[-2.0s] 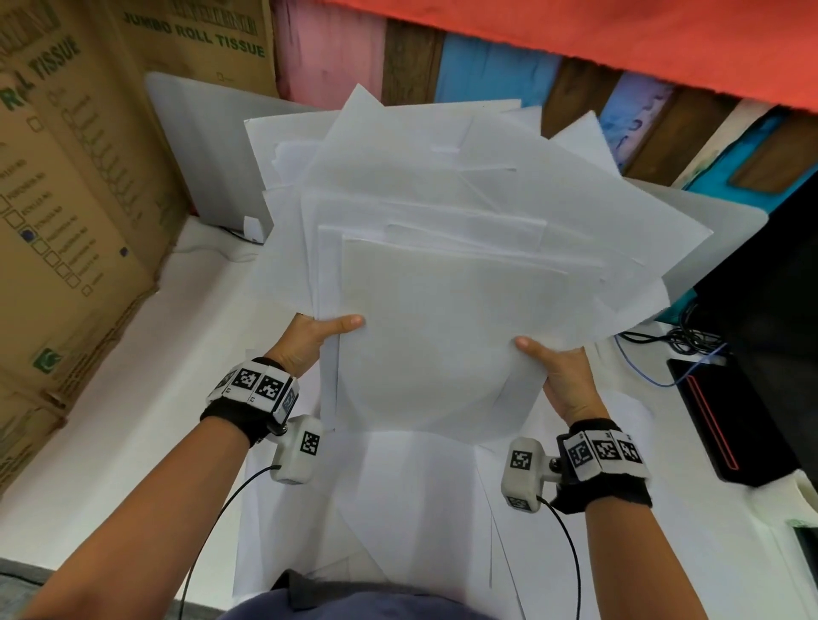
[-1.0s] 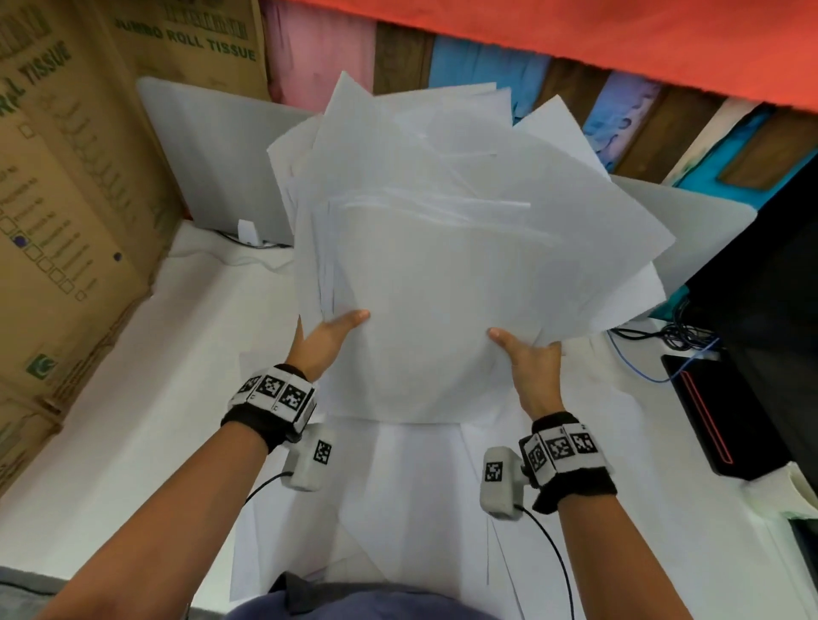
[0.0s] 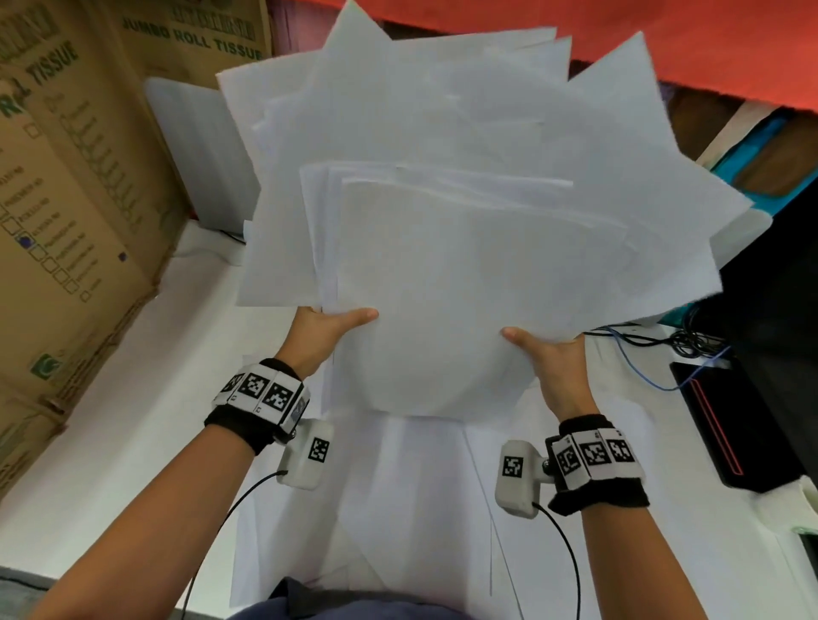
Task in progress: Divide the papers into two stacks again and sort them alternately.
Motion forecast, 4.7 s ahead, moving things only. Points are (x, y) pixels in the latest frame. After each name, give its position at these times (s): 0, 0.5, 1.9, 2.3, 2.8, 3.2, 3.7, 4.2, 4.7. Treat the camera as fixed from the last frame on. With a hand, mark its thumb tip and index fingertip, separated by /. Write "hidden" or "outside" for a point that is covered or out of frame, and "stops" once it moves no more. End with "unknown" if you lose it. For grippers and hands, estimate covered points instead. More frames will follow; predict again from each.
stack of white paper: (454, 249) (441, 287) (436, 293) (438, 298) (442, 302) (440, 301) (444, 302) (440, 299) (434, 300)
left hand: (374, 314)/(368, 307) (370, 316)/(369, 307) (363, 314)/(362, 297) (369, 310)/(363, 290) (374, 315)/(369, 282) (375, 317)/(367, 286) (378, 317)/(373, 296) (372, 307)/(366, 280) (386, 306)/(376, 272)
right hand: (503, 329)/(523, 310) (525, 331)/(523, 309) (552, 344)/(549, 346) (489, 421)/(491, 381) (611, 294)/(588, 273) (643, 275)/(624, 262) (603, 234)/(589, 233) (513, 341)/(533, 308) (485, 335)/(507, 301)

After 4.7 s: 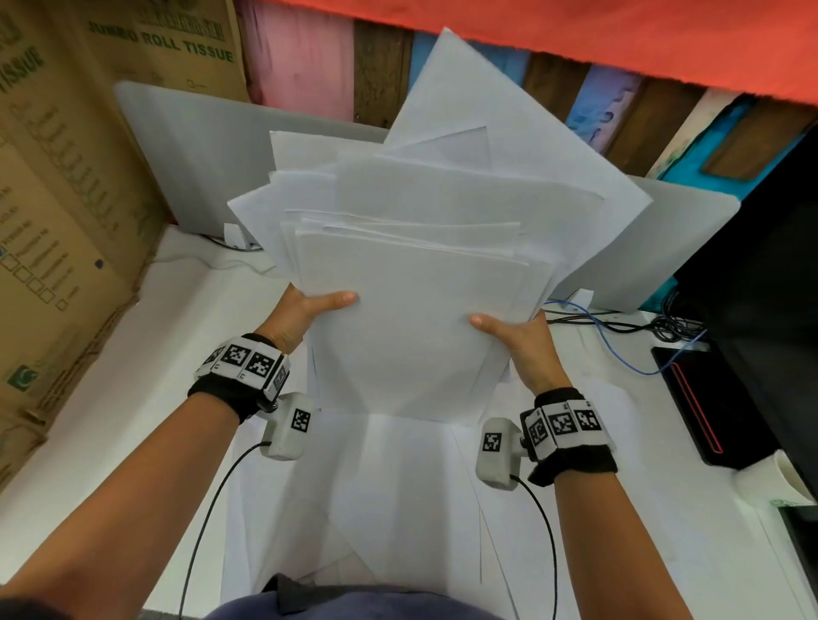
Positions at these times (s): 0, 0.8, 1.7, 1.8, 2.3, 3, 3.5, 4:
stack of white paper: (412, 294) (418, 310) (425, 314) (428, 313) (439, 286) (427, 314) (429, 307) (438, 280)
left hand: (362, 301)/(353, 268) (360, 297)/(351, 266) (367, 326)/(356, 293) (362, 329)/(354, 295) (374, 305)/(354, 255) (378, 301)/(345, 247) (376, 267)/(340, 215) (372, 261)/(363, 226)
right hand: (462, 326)/(485, 292) (480, 276)/(498, 246) (463, 348)/(479, 329) (469, 353)/(478, 335) (484, 314)/(491, 298) (470, 308)/(493, 279) (484, 269)/(522, 233) (487, 280)/(492, 271)

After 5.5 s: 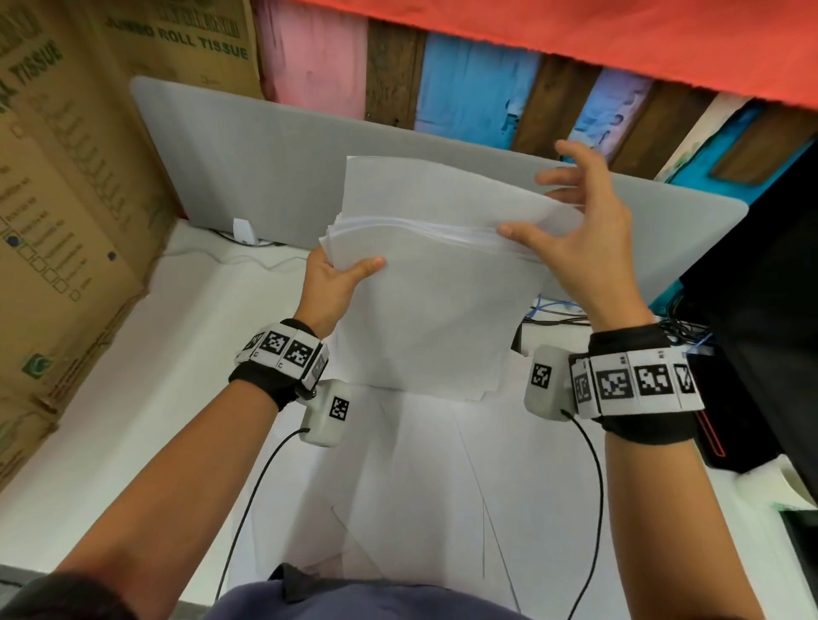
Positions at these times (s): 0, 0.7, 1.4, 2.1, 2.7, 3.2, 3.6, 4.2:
stack of white paper: (432, 304) (424, 313) (432, 312) (420, 315) (425, 318) (428, 315) (431, 316) (428, 281)
left hand: (380, 261)/(372, 241) (372, 299)/(367, 275) (380, 317)/(375, 298) (383, 309)/(377, 281) (385, 304)/(379, 280) (384, 302)/(380, 280) (381, 299)/(378, 279) (372, 281)/(363, 264)
right hand: (497, 220)/(559, 144) (469, 313)/(484, 301) (466, 322)/(479, 304) (424, 197)/(420, 207) (428, 262)/(437, 203) (460, 264)/(449, 212) (512, 266)/(544, 224) (478, 298)/(490, 286)

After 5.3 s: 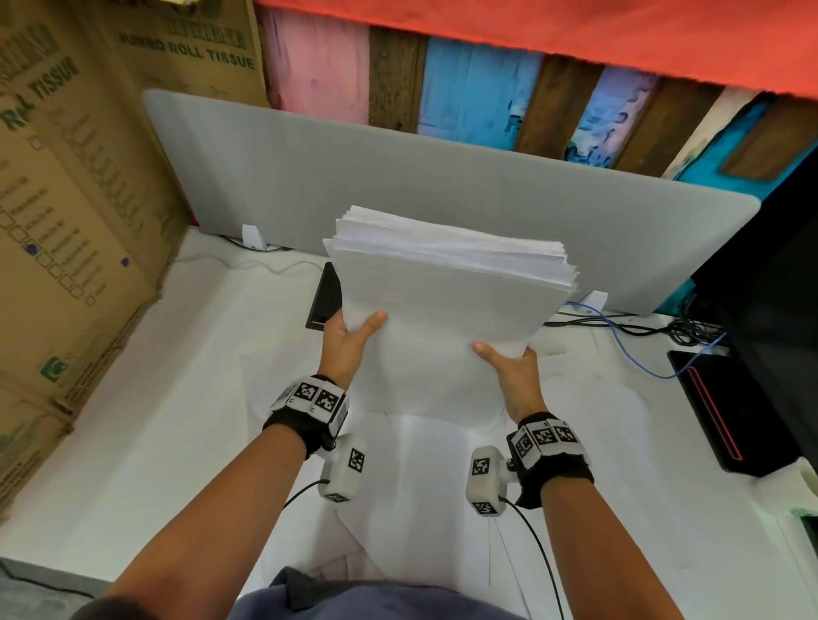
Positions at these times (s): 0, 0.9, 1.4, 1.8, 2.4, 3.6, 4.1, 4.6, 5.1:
stack of white paper: (437, 326) (425, 304) (413, 309) (417, 322) (410, 310) (414, 323) (412, 320) (409, 321) (406, 323)
left hand: (382, 315)/(377, 292) (371, 271)/(364, 248) (364, 303)/(356, 287) (366, 309)/(352, 285) (361, 293)/(361, 281) (359, 309)/(360, 294) (355, 302)/(358, 290) (356, 304)/(354, 288) (351, 306)/(352, 295)
right hand: (469, 344)/(490, 326) (488, 273)/(510, 268) (452, 310)/(461, 300) (467, 315)/(476, 297) (443, 354)/(465, 327) (455, 359)/(464, 331) (478, 400)/(479, 408) (470, 402)/(458, 408) (445, 348)/(461, 325)

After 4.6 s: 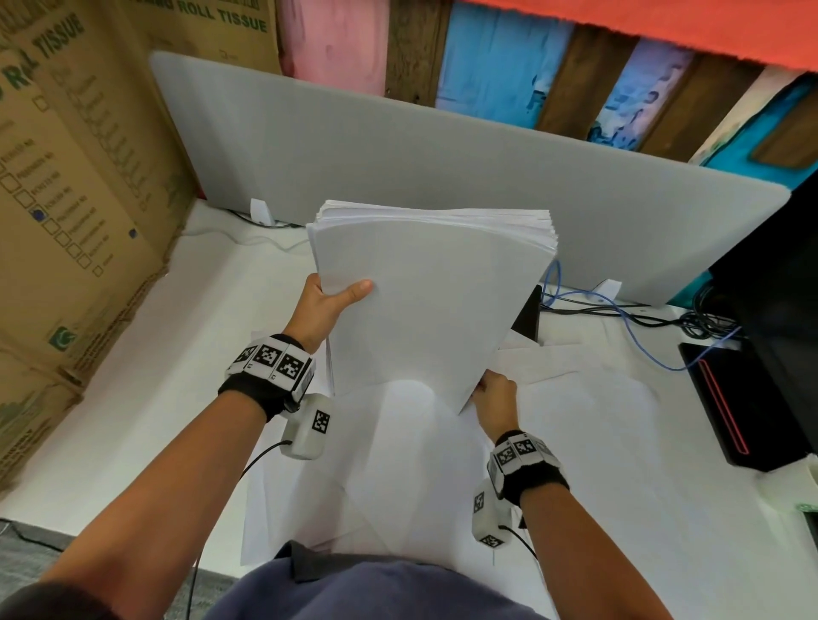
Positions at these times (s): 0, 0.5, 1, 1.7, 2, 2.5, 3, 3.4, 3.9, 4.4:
stack of white paper: (422, 303) (419, 304) (427, 307) (431, 310) (429, 313) (425, 274) (416, 294) (426, 307) (422, 315) (426, 317)
left hand: (369, 283)/(368, 266) (364, 285)/(366, 273) (370, 270)/(369, 257) (347, 210)/(359, 192) (322, 198)/(346, 198) (361, 242)/(326, 220) (358, 255)/(326, 230) (374, 280)/(356, 252) (355, 238)/(349, 225) (334, 222)/(343, 228)
right hand: (479, 386)/(467, 392) (457, 331)/(473, 309) (473, 297)/(489, 281) (526, 235)/(510, 227) (510, 264)/(515, 249) (472, 286)/(488, 277) (461, 299)/(480, 279) (465, 320)/(486, 300) (478, 303)/(491, 274) (529, 256)/(520, 260)

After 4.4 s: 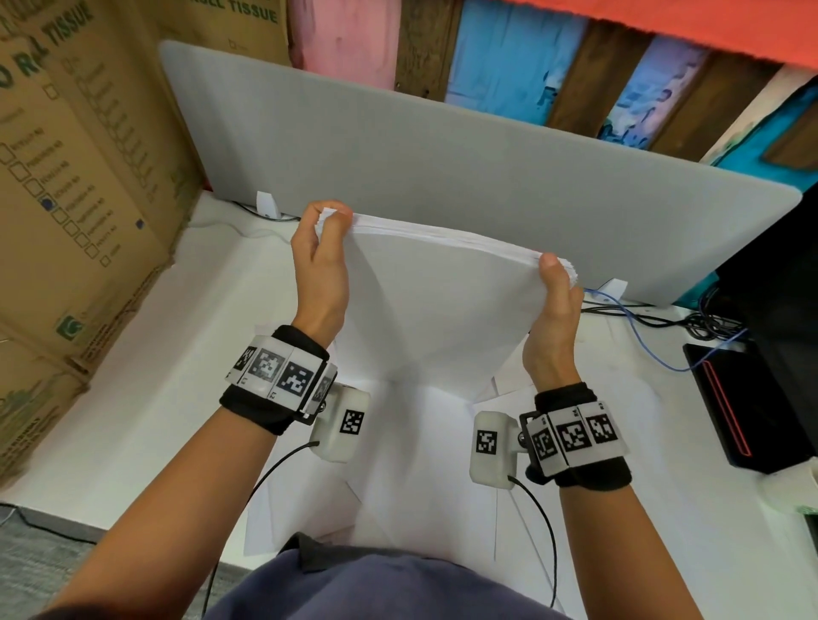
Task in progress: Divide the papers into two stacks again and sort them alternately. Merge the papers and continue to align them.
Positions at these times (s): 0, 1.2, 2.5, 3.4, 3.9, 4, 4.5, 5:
stack of white paper: (435, 313) (409, 293) (443, 306) (457, 267) (485, 297) (480, 308) (440, 331) (435, 330)
loose white paper sheet: (556, 488) (556, 488) (556, 488) (556, 488) (556, 488) (556, 488) (556, 488) (662, 426)
left hand: (345, 217)/(353, 223) (349, 284)/(337, 256) (386, 319)/(390, 302) (403, 314)/(403, 292) (430, 325)/(424, 317) (425, 329)/(422, 325) (392, 350)/(394, 348) (390, 351)/(393, 347)
right hand: (540, 255)/(531, 258) (451, 322)/(471, 311) (478, 343)/(500, 342) (500, 325)/(502, 314) (524, 345)/(529, 331) (517, 357)/(525, 337) (579, 466)/(641, 438) (607, 456)/(629, 469)

